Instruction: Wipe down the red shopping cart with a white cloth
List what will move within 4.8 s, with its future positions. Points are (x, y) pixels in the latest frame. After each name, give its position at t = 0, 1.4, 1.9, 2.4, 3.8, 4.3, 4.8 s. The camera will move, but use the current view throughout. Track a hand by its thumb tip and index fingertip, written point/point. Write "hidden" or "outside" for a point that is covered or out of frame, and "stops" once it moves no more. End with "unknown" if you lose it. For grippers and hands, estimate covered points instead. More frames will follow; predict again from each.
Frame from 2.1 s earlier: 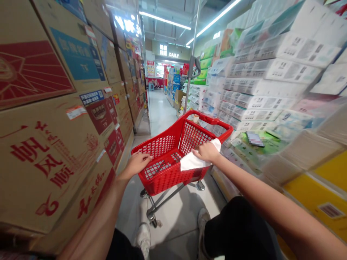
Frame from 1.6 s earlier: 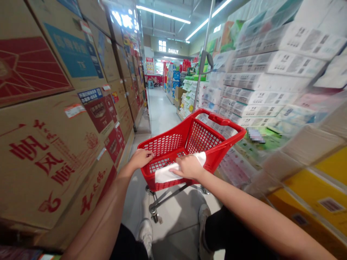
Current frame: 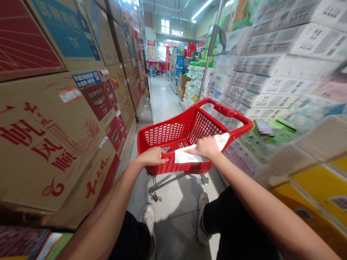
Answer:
white cloth: (201, 149) (191, 150) (214, 145) (187, 154) (184, 156) (220, 141) (191, 153)
left hand: (168, 161)/(164, 162) (167, 160)/(164, 161) (168, 160)/(163, 162) (168, 161)/(164, 163) (164, 162)/(163, 163) (162, 160)/(156, 163) (163, 160)/(158, 163)
right hand: (186, 150)/(200, 147) (177, 150)/(188, 148) (200, 145)/(211, 141) (177, 153)/(187, 150) (171, 158)/(179, 153) (207, 139)/(212, 140) (182, 149)/(188, 150)

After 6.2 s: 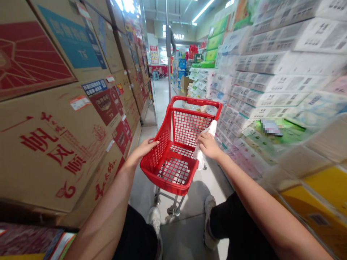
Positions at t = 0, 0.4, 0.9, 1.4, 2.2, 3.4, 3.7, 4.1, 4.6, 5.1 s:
red shopping cart: (180, 149) (176, 148) (177, 148) (180, 145) (179, 145) (176, 140) (175, 141) stops
white cloth: (204, 143) (195, 151) (189, 172) (189, 177) (187, 172) (185, 165) (182, 166) (184, 162) (179, 164) (179, 164)
left hand: (158, 142)/(156, 138) (156, 146)/(155, 139) (157, 146)/(156, 142) (163, 145)/(161, 140) (164, 146)/(160, 141) (159, 144)/(160, 139) (160, 144)/(160, 138) (159, 143)/(160, 137) stops
right hand: (199, 144)/(196, 144) (191, 155)/(189, 157) (177, 178)/(179, 176) (189, 183)/(191, 173) (180, 176)/(191, 173) (177, 171)/(185, 165) (172, 169)/(178, 166) (180, 165)/(185, 162) (169, 167)/(175, 165) (166, 167)/(171, 166)

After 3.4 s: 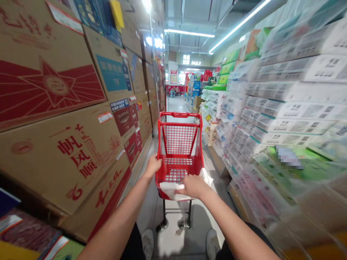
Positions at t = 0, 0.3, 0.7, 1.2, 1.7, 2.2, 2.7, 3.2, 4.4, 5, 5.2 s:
white cloth: (184, 187) (181, 187) (185, 183) (179, 185) (179, 184) (178, 182) (180, 185) (183, 189) (189, 189) (184, 186) (181, 186)
right hand: (175, 192)/(185, 188) (171, 190)/(178, 187) (179, 186)/(186, 184) (168, 186)/(175, 186) (165, 187)/(171, 185) (174, 185)/(182, 184) (169, 184)/(174, 184) (170, 186)/(175, 186) (183, 190)/(186, 190) (180, 187)/(187, 186) (179, 187)/(186, 185)

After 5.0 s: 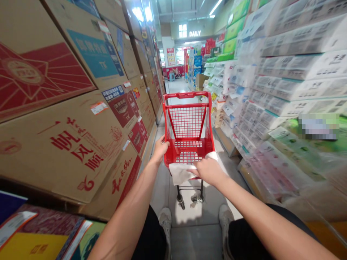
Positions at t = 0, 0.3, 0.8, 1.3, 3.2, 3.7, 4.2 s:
red shopping cart: (189, 141) (187, 141) (189, 140) (189, 140) (194, 146) (196, 146) (191, 144)
white cloth: (191, 170) (189, 170) (191, 168) (194, 171) (196, 184) (209, 185) (209, 170)
left hand: (171, 144)/(171, 135) (173, 147)/(170, 134) (175, 146)/(171, 134) (176, 147)/(168, 137) (175, 143)/(167, 135) (176, 139)/(169, 125) (178, 143)/(177, 132)
right hand: (188, 170)/(195, 169) (186, 170)/(194, 168) (184, 168)/(191, 166) (177, 170)/(183, 169) (187, 183)/(193, 183) (203, 186)/(208, 185) (202, 167)/(205, 168)

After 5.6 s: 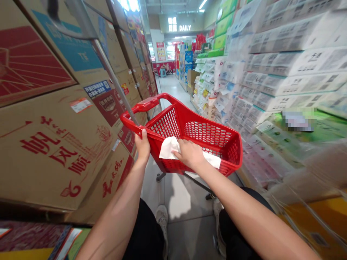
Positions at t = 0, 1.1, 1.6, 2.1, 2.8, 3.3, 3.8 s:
white cloth: (185, 154) (179, 157) (195, 161) (186, 159) (192, 160) (176, 152) (172, 150)
left hand: (143, 130)/(145, 131) (142, 129)/(145, 130) (142, 128)/(145, 130) (147, 128)/(145, 129) stops
right hand: (174, 150)/(181, 144) (185, 154)/(190, 145) (199, 162)/(205, 161) (186, 155)/(193, 154) (194, 157)/(200, 157) (176, 147)/(185, 149) (175, 147)/(182, 148)

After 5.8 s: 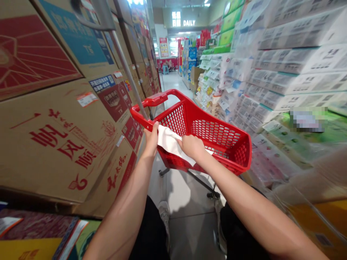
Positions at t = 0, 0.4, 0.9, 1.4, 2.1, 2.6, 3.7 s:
red shopping cart: hidden (190, 137) (189, 139) (188, 137) (184, 135) stops
white cloth: (178, 145) (179, 149) (199, 157) (184, 148) (221, 150) (213, 143) (194, 141)
right hand: (178, 140)/(185, 144) (185, 145)/(191, 147) (202, 154)/(208, 155) (187, 145)/(192, 146) (225, 147)/(224, 147) (212, 134)/(216, 138) (190, 134)/(194, 137)

